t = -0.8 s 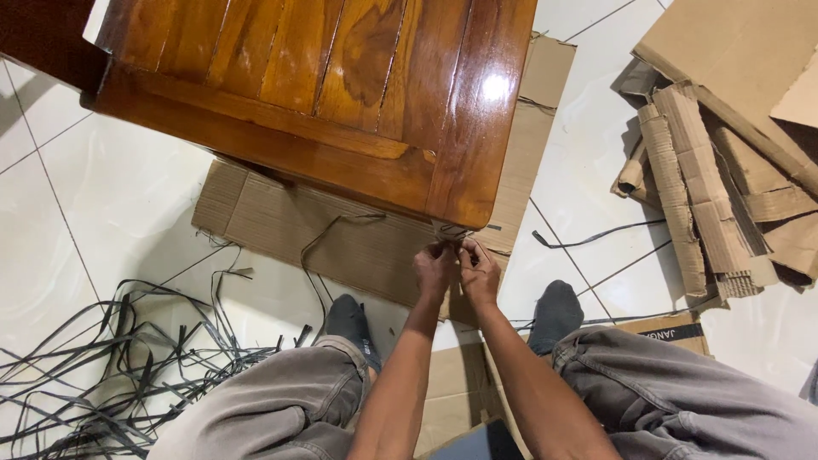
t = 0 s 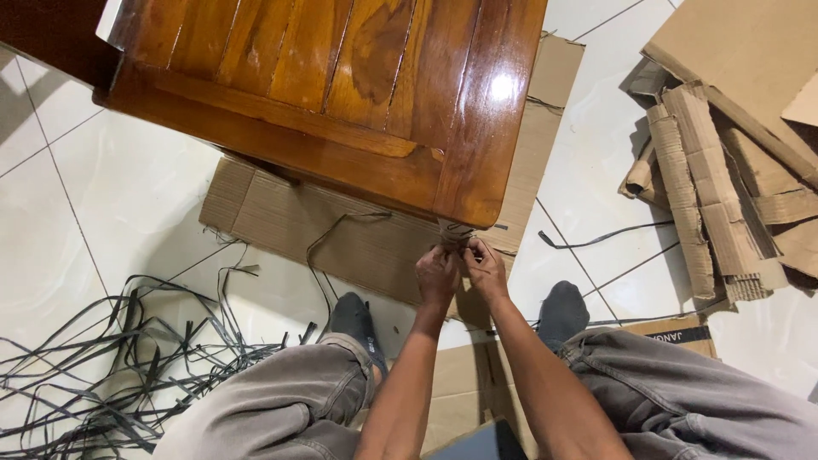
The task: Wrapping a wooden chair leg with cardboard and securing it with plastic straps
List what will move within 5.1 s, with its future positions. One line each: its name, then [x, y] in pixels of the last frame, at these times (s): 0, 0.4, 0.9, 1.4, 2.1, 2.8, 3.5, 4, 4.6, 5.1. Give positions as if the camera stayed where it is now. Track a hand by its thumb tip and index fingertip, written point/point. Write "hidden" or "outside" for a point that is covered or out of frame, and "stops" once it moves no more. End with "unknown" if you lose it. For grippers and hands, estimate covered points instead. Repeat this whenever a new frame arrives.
short black strap piece: hidden hidden hidden hidden [449, 260] [423, 286] [322, 280] [267, 286] [261, 306] [261, 306]
left hand: [452, 257]/[452, 254] [453, 249]/[450, 247] [451, 241]/[449, 247] [455, 239]/[452, 242] [449, 257]/[449, 253] [430, 285]/[427, 280] [340, 288]/[337, 283] [259, 323]/[235, 334] [288, 292]/[283, 288] [265, 196]/[264, 180]
right hand: [466, 252]/[464, 250] [466, 248]/[462, 247] [469, 244]/[469, 239] [478, 250]/[487, 245] [489, 306]/[488, 302] [465, 314]/[466, 307] [419, 314]/[420, 309] [407, 309]/[408, 303] [405, 298]/[402, 296] [422, 239]/[410, 241]

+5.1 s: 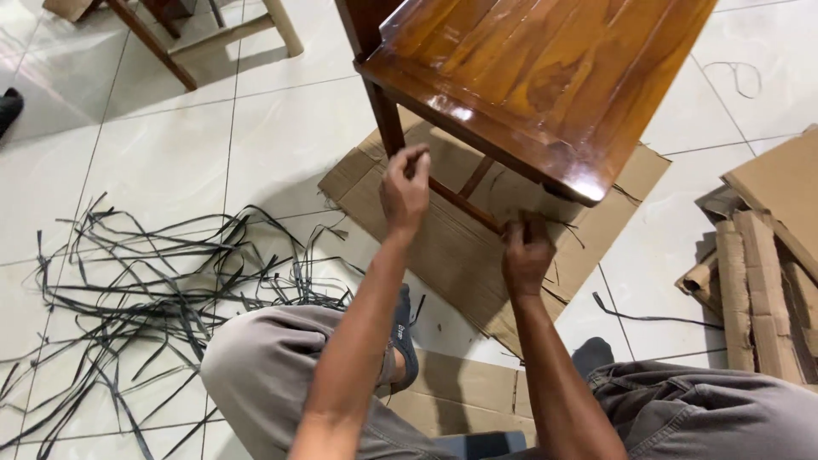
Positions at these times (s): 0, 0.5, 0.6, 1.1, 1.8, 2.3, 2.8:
glossy wooden chair: [524, 77] [524, 77] [524, 77] [509, 60] [497, 45] [489, 57] [461, 64]
left hand: [423, 158]/[425, 150] [407, 113]/[405, 97] [402, 111]/[396, 99] [401, 87]/[348, 86] [395, 75]/[371, 75] [388, 93]/[373, 93] [379, 133]/[363, 134]
right hand: [512, 223]/[502, 223] [606, 142]/[604, 143] [589, 131]/[595, 131] [555, 150]/[559, 150] [632, 108]/[654, 98] [643, 101]/[658, 88] [656, 89]/[659, 80]

